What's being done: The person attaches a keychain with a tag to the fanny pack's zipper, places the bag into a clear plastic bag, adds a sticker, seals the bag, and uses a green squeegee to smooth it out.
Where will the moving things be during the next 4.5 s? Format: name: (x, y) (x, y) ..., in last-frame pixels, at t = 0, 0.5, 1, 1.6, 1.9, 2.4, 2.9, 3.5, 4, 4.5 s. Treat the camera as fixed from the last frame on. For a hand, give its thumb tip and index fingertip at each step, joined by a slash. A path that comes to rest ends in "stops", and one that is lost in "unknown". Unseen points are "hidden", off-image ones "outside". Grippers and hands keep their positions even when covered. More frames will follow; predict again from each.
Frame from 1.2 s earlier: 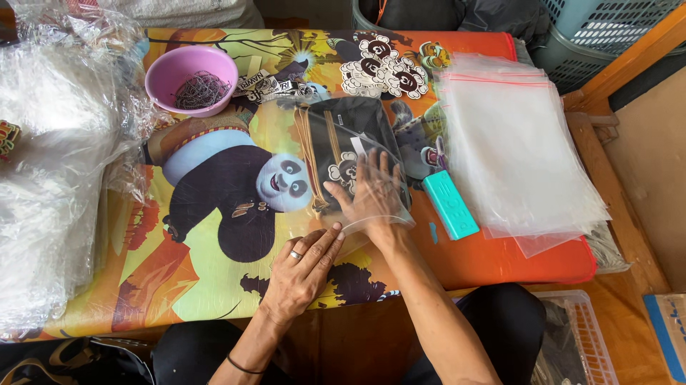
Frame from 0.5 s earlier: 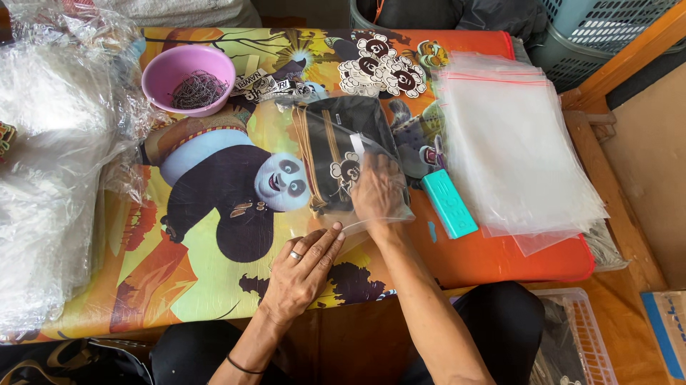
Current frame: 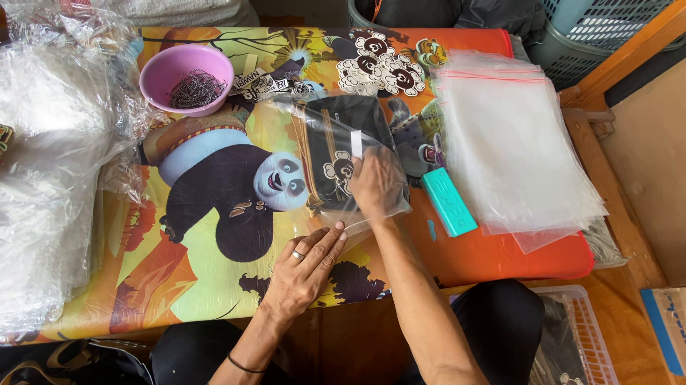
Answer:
small logo sticker with white backing: (356, 144) (355, 141) (352, 141) (344, 142) (343, 142) (341, 144) (338, 143) (348, 145) stops
left hand: (325, 255)/(344, 235) (325, 255)/(343, 235) (332, 253)/(342, 236) (321, 256)/(342, 236) (320, 255)/(341, 235) (321, 254)/(342, 235) (320, 255)/(340, 235) (322, 255)/(339, 236) (323, 262)/(339, 242) (297, 264)/(319, 233)
right hand: (358, 159)/(366, 160) (349, 152)/(364, 157) (357, 151)/(356, 144) (336, 155)/(353, 162) (330, 160)/(348, 160) (326, 165)/(343, 161) (327, 163)/(337, 146) (330, 173)/(344, 148) (329, 196)/(356, 161) (389, 250)/(391, 225)

